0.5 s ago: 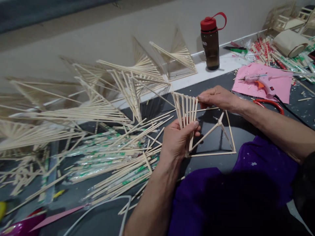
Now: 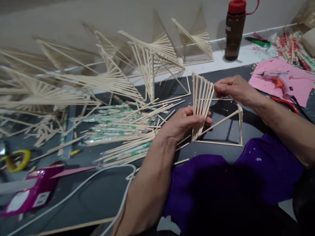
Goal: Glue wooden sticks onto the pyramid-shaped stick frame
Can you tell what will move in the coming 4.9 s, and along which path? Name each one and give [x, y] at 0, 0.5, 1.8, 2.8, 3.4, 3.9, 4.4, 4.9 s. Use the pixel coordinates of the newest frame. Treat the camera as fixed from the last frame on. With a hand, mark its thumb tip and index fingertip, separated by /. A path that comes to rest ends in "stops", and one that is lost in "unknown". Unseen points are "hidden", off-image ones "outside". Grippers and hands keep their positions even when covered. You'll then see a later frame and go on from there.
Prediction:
left hand: [209, 119]/[209, 115] [206, 128]/[204, 126] [209, 129]/[205, 128] stops
right hand: [211, 86]/[214, 96] [212, 87]/[214, 94] [212, 85]/[218, 95] [214, 86]/[217, 94] [215, 87]/[219, 95] [215, 86]/[222, 96] stops

